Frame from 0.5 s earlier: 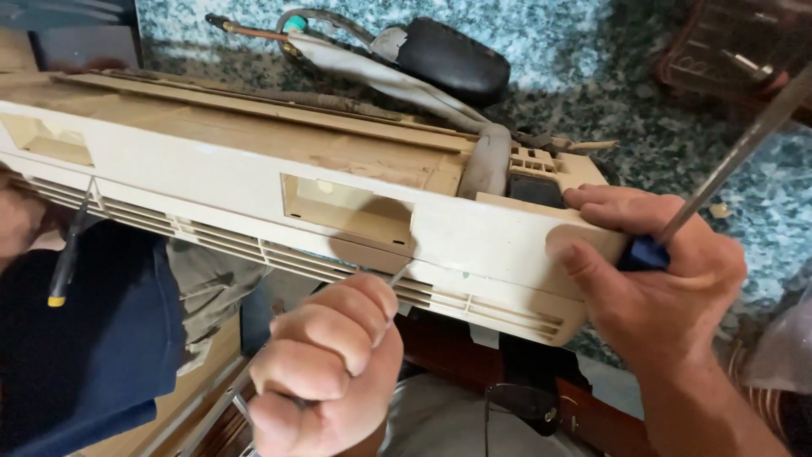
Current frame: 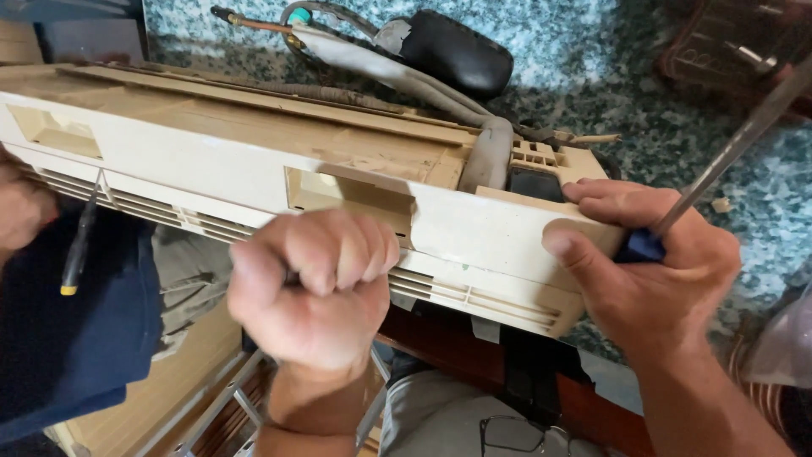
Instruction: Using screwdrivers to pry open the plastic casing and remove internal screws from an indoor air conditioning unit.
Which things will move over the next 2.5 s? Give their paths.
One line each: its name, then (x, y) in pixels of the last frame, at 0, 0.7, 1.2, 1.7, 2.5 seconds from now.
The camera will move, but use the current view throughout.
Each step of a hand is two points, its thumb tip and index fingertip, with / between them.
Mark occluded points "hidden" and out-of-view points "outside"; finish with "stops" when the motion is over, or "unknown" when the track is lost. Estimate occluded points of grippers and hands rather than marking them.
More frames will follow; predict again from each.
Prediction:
cream plastic indoor air conditioner unit: (304, 197) (284, 201) (264, 211) (280, 195) (308, 147)
long blue-handled screwdriver: (700, 185) (703, 184) (684, 205) (653, 227) (668, 199)
small dark-handled screwdriver: (336, 269) (371, 204) hidden hidden hidden
left hand: (243, 249)/(315, 298) (301, 111)/(361, 185) (342, 101)/(403, 194) (320, 85)/(385, 162) (279, 88)/(373, 173)
right hand: (554, 236)/(589, 208) (555, 236)/(592, 211) (558, 218)/(588, 205) (574, 211)/(553, 178) (596, 178)/(602, 164)

